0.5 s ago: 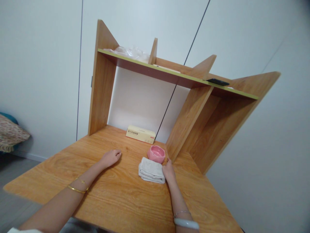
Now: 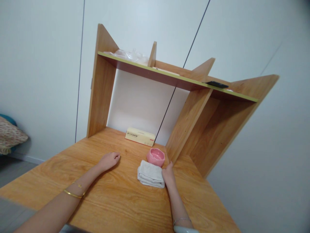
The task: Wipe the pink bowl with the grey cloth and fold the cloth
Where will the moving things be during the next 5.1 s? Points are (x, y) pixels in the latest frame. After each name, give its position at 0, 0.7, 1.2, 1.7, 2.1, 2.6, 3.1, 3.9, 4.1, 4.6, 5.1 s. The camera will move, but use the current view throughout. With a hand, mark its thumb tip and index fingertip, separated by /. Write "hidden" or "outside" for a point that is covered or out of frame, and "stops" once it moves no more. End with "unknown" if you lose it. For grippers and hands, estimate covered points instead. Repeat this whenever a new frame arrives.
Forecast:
right hand: (159, 167)/(168, 160) (176, 162)/(176, 158) (120, 167)/(118, 170) (120, 169)/(117, 171) stops

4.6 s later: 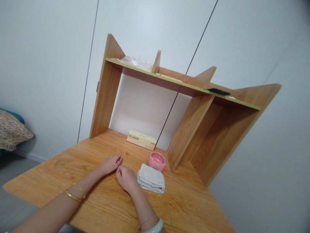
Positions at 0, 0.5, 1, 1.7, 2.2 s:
pink bowl: (156, 162) (156, 162) (156, 162) (156, 162) (152, 157)
left hand: (120, 161)/(120, 164) (119, 162)/(119, 166) (119, 162)/(119, 166) (120, 162)/(120, 167) (125, 169)/(125, 174)
right hand: (119, 173)/(116, 175) (119, 173)/(116, 175) (119, 173)/(116, 175) (158, 152)/(158, 150) (156, 155)/(158, 154)

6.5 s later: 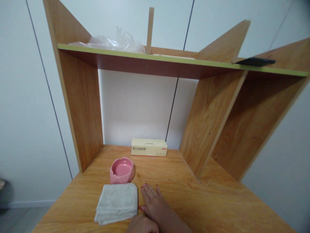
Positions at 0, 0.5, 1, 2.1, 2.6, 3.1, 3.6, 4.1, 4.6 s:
right hand: (140, 208)/(140, 191) (142, 205)/(140, 190) (142, 203)/(140, 189) (147, 205)/(141, 191) (146, 210)/(140, 194) (146, 210)/(140, 194) (150, 210)/(143, 192) (148, 207)/(143, 191) (146, 189)/(140, 187)

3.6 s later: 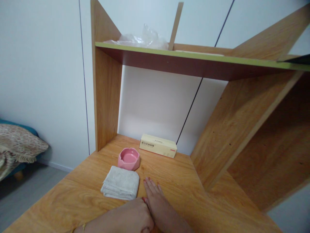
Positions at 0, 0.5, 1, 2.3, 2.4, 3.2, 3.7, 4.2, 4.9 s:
pink bowl: (129, 159) (129, 159) (129, 159) (129, 159) (130, 160) (141, 174) (145, 177) (147, 177) (151, 184)
grey cloth: (121, 183) (121, 183) (121, 183) (161, 187) (163, 186) (158, 185) (158, 183) (154, 185) (163, 187)
left hand: outside (144, 229)/outside (145, 228)/outside (121, 155)/(120, 149) (124, 156)/(120, 148) (136, 172)/(137, 163) (143, 176)/(142, 161) (147, 185)/(148, 164) (146, 198)/(156, 172)
right hand: (148, 200)/(144, 183) (147, 197)/(144, 182) (148, 180)/(142, 177) (166, 181)/(165, 181) (169, 177)/(167, 177) (162, 182)/(158, 177) (160, 183)/(156, 179) (156, 183)/(156, 184) (162, 181)/(170, 180)

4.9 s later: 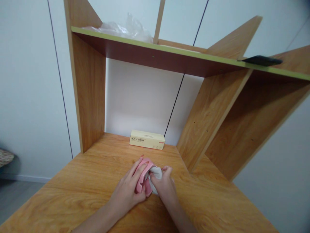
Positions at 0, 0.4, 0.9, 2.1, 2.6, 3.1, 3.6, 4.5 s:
pink bowl: (144, 175) (148, 178) (148, 172) (148, 180) (146, 175) (148, 180) (146, 176) (146, 177)
grey cloth: (155, 176) (159, 175) (157, 183) (162, 178) (158, 184) (160, 182) (158, 184) (158, 185)
left hand: (139, 189)/(148, 163) (137, 193)/(153, 169) (147, 188)/(133, 157) (142, 195)/(143, 167) (147, 190)/(139, 161) (146, 194)/(144, 161) (145, 188)/(141, 162) (141, 186)/(144, 162)
right hand: (153, 172)/(160, 169) (155, 173)/(162, 166) (158, 171)/(167, 157) (158, 174)/(164, 157) (159, 171)/(165, 158) (158, 174)/(165, 158) (159, 172)/(166, 158) (157, 174)/(165, 159)

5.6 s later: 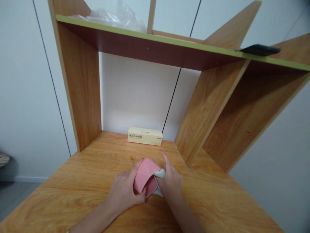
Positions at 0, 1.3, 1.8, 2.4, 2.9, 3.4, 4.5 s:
pink bowl: (147, 177) (136, 163) (129, 153) (143, 163) (172, 163) stops
grey cloth: (159, 176) (155, 173) (149, 178) (138, 187) (135, 177) (135, 177) (138, 181)
left hand: (141, 191)/(141, 160) (132, 163)/(130, 160) (124, 159)/(121, 151) (138, 172)/(132, 155) (126, 161)/(126, 153) (127, 165)/(130, 158) (125, 171)/(126, 167)
right hand: (156, 170)/(162, 153) (159, 161)/(169, 151) unknown

